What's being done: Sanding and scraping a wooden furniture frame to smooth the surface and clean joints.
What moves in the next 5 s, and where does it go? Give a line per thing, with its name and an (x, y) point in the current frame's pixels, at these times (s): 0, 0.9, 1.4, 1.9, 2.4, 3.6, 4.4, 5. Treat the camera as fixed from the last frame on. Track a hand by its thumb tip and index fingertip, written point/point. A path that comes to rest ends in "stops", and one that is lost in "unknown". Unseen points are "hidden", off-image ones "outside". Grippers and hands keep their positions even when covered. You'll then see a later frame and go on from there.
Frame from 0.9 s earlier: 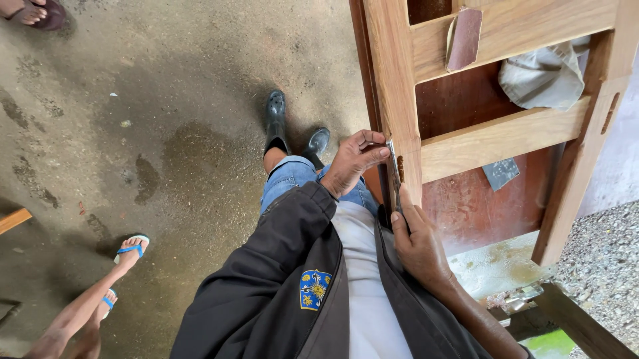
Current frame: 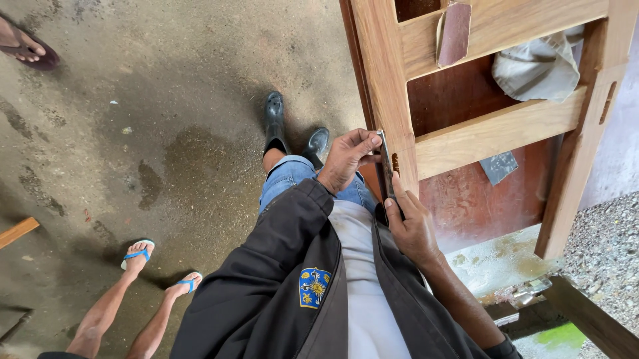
metal chisel with dark blue handle: (389, 185) (399, 203) (390, 202) (394, 193) (414, 199) (400, 203) (405, 196) (433, 189)
left hand: (379, 138)/(378, 142) (381, 146)/(377, 146) (382, 148)/(378, 148) (380, 138)/(378, 143) (375, 119)/(376, 136) (385, 144)/(378, 144) (384, 142)/(377, 144) (381, 112)/(375, 128)
right hand: (390, 199)/(395, 171) (398, 216)/(397, 193) (388, 214)/(390, 190) (392, 203)/(394, 178) (413, 210)/(414, 182) (403, 210)/(402, 187) (408, 205)/(405, 182) (434, 200)/(433, 177)

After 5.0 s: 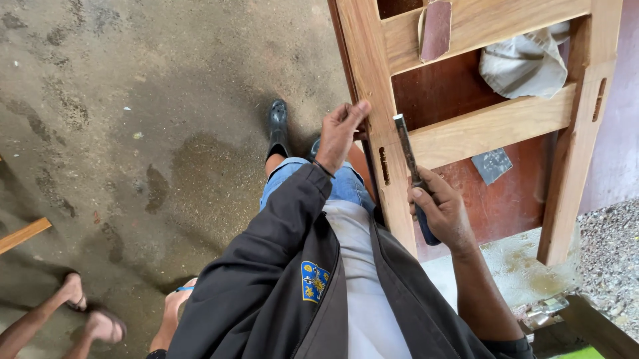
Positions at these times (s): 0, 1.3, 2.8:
metal chisel with dark blue handle: (416, 178) (386, 165) (389, 167)
left hand: (366, 104)/(361, 121) (363, 117)/(361, 122) (355, 112)/(356, 119)
right hand: (417, 189)/(416, 166) (383, 175)/(382, 147) (390, 181)/(390, 153)

